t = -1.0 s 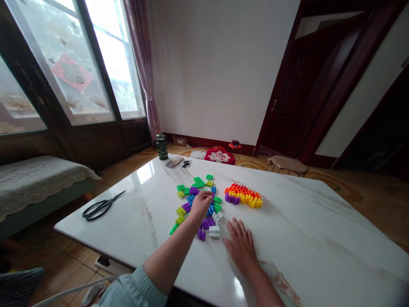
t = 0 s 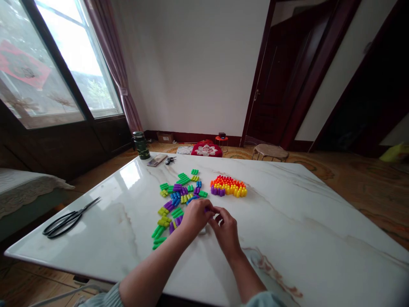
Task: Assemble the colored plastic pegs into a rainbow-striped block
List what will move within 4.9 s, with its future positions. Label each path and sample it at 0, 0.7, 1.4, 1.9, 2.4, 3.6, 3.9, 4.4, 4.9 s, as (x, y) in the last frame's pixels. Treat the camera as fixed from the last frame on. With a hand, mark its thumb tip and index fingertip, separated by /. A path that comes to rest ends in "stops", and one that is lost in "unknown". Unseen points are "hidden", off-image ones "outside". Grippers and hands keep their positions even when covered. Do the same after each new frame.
purple peg block: (208, 209) (237, 204) (230, 194) stops
purple peg block: (179, 188) (179, 188) (179, 188) (179, 188) (179, 188) hidden hidden hidden (209, 214)
left hand: (211, 213)/(214, 212) (230, 292)/(231, 258) (232, 290)/(231, 261) (230, 288)/(228, 259) (223, 269)/(224, 245) (184, 191)/(187, 188) (186, 189)/(188, 187) (190, 187)/(191, 188) (207, 204)/(212, 204)
right hand: (211, 217)/(211, 209) (239, 206)/(239, 204) (232, 202)/(230, 199) (231, 202)/(229, 196) (226, 214)/(225, 207) (219, 235)/(217, 227) (219, 235)/(217, 227) (220, 232)/(217, 226) (218, 214)/(216, 210)

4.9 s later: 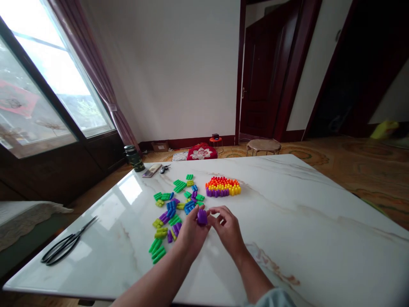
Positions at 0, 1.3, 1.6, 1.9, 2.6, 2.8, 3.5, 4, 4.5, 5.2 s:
purple peg block: (202, 217) (214, 210) (214, 209) (212, 209) (211, 213) (210, 212) (208, 210) (217, 208) (233, 195) (230, 193)
left hand: (199, 207)/(203, 206) (212, 212)/(212, 208) (212, 211)/(211, 209) (210, 209)/(211, 211) (211, 210)/(215, 215) (210, 210)/(213, 213) (205, 207)/(205, 209) (205, 210)/(208, 211) (217, 218)/(219, 216) (221, 221)/(224, 219)
right hand: (209, 216)/(208, 212) (213, 213)/(217, 209) (212, 213)/(215, 206) (214, 212)/(213, 206) (213, 213)/(209, 206) (212, 214)/(208, 206) (205, 224)/(211, 202) (216, 213)/(221, 200) (232, 198)/(236, 195) (232, 196)/(233, 195)

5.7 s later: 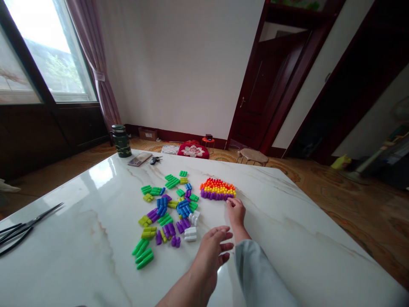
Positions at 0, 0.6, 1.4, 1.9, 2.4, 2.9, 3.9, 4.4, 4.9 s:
purple peg block: hidden hidden hidden hidden (202, 220) (210, 219) (213, 221) (230, 210) (239, 208)
left hand: (227, 231)/(228, 228) (221, 222)/(223, 220) (183, 253)/(182, 221) (175, 226)/(180, 219) unknown
right hand: (230, 201)/(227, 198) (226, 214)/(224, 209) (212, 226)/(210, 221) (209, 226)/(208, 223) (205, 224)/(203, 215) (210, 222)/(212, 219) (213, 227)/(214, 210) (227, 213)/(231, 208) (233, 208)/(239, 203)

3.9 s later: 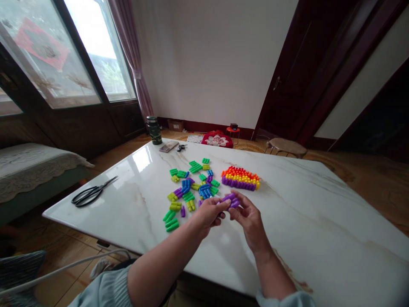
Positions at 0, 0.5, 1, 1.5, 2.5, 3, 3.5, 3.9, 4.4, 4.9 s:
purple peg block: (231, 200) (250, 194) (262, 197) (257, 188) stops
purple peg block: hidden hidden hidden hidden (221, 207) (220, 206) (230, 211) (223, 216) stops
purple peg block: (178, 193) (178, 193) (178, 193) (178, 193) (178, 193) (178, 193) (178, 193) (178, 189) (189, 184) (201, 196)
left hand: (236, 198)/(231, 204) (232, 202)/(231, 201) (237, 209)/(238, 205) (240, 210)/(241, 207) (219, 191)/(225, 195) (218, 189)/(224, 195) (205, 193)/(207, 189) (180, 196)/(179, 185) (193, 191)/(190, 185) (215, 203)/(215, 193)
right hand: (231, 206)/(233, 192) (247, 197)/(252, 193) (255, 195)/(262, 192) (253, 190)/(262, 188) (251, 197)/(256, 194) (222, 203)/(222, 198) (227, 213)/(225, 211) (224, 218)/(221, 217) (223, 218)/(221, 218) (222, 218)/(219, 214)

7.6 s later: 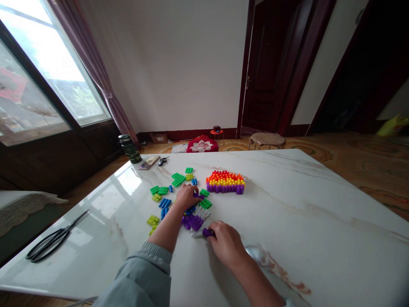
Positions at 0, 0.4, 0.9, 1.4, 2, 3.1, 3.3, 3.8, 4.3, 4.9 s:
purple peg block: (208, 233) (208, 233) (219, 219) (226, 217) (228, 215) (238, 206) (233, 201) (229, 197) (228, 192) (228, 193)
purple peg block: hidden hidden hidden (205, 221) (208, 223) (192, 212) (192, 212) (192, 212) (193, 213) (196, 213)
single purple peg: (197, 194) (198, 194) (190, 176) (210, 206) hidden (218, 230) stops
left hand: (201, 200)/(198, 194) (200, 199)/(200, 196) (194, 178)/(191, 179) (208, 204)/(210, 212) (211, 205)/(213, 214) (194, 199)/(194, 199) (194, 199)/(194, 199) (195, 199)/(195, 199) (197, 199)/(197, 200) (197, 203)/(196, 202)
right hand: (211, 237)/(210, 234) (211, 236)/(210, 234) (221, 219)/(218, 218) (227, 205)/(224, 203) (230, 203)/(231, 207) (242, 205)/(242, 202) (236, 202)/(239, 198) (233, 205)/(232, 201) (231, 204)/(231, 197) (228, 210)/(228, 203)

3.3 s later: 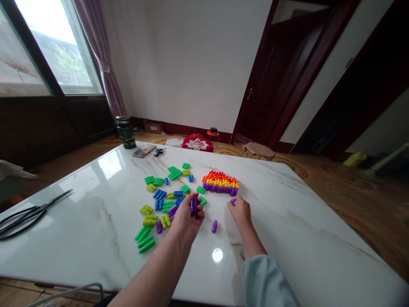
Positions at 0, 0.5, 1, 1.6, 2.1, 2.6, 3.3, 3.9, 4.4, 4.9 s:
purple peg block: (233, 201) (229, 196) (228, 192) stops
left hand: (197, 194)/(197, 194) (198, 194)/(197, 194) (199, 195)/(199, 196) (198, 198)/(196, 197) (202, 199)/(200, 194) (203, 199)/(201, 196) (202, 201)/(200, 197) (202, 202)/(200, 198) (203, 203)/(200, 198) (202, 198)/(200, 197)
right hand: (230, 203)/(232, 199) (226, 205)/(226, 201) (224, 204)/(224, 198) (221, 209)/(221, 203) (221, 220)/(225, 215) (214, 240)/(211, 226) (217, 236)/(210, 226) stops

